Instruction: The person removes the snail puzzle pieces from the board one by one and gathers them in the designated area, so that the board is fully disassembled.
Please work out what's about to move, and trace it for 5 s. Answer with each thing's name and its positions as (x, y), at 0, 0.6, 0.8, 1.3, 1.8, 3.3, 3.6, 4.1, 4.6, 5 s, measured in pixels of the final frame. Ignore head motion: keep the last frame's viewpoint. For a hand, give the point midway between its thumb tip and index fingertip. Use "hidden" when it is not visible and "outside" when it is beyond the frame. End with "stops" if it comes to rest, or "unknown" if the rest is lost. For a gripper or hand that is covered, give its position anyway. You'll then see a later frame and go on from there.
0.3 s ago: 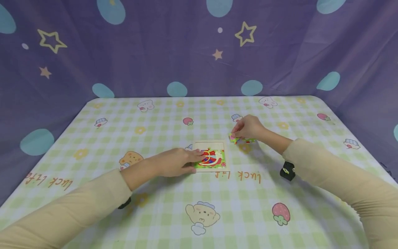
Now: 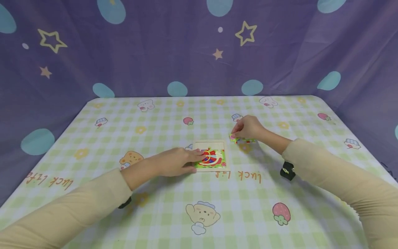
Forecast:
left hand: (197, 164) (197, 165) (197, 165) (198, 165) (198, 162) (211, 171) stops
right hand: (228, 136) (227, 136) (222, 140) (215, 154) (214, 154) (215, 153) (215, 154) (218, 156) (217, 154) (225, 150)

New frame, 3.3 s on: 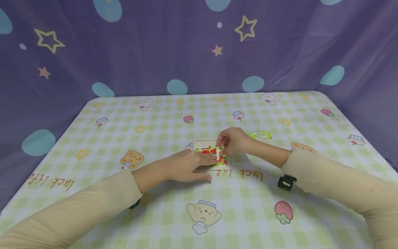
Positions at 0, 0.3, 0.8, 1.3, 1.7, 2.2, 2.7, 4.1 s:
green puzzle piece with red patch: (220, 151) (220, 150) (221, 152) (222, 151) (227, 150) (252, 150) (271, 153) (270, 149)
right hand: (216, 152) (216, 153) (218, 155) (217, 153) (226, 149) (249, 148) (266, 148) (268, 146)

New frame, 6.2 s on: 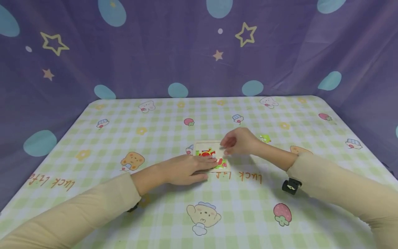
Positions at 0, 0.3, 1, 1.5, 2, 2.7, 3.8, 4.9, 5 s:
red, yellow and blue snail shell puzzle piece: (211, 153) (211, 153) (211, 153) (211, 153) (210, 153) (208, 153) (211, 151) (249, 144) (252, 145)
right hand: (220, 150) (211, 154) (211, 152) (211, 152) (209, 153) (204, 149) (207, 147) (247, 139) (250, 140)

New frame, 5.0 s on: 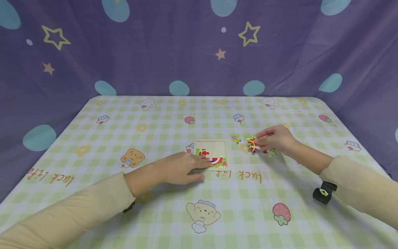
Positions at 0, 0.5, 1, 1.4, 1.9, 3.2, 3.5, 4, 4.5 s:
right hand: (251, 140) (251, 146) (250, 147) (250, 147) (250, 147) (211, 152) (206, 154) stops

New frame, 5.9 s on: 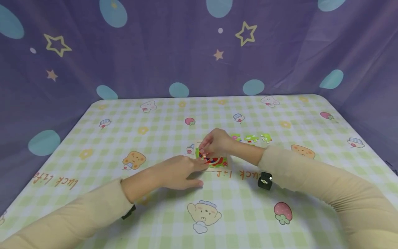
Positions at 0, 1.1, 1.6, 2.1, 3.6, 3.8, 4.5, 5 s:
green and red snail head puzzle piece: (203, 152) (222, 150) (239, 151) (239, 150) hidden hidden hidden hidden
right hand: (197, 152) (216, 148) (233, 148) (236, 149) (222, 155) (217, 158) (215, 162) (215, 163)

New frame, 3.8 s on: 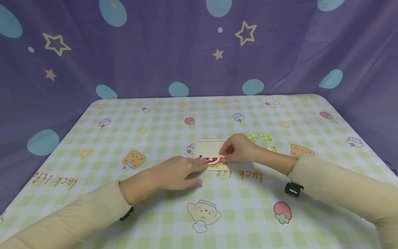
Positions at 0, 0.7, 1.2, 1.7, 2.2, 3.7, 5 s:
green and red corner puzzle piece: (222, 163) (221, 162) (220, 160) (220, 159) (219, 159) (273, 163) (275, 163)
right hand: (217, 158) (215, 162) (215, 163) (215, 162) (215, 162) (266, 161) (259, 150)

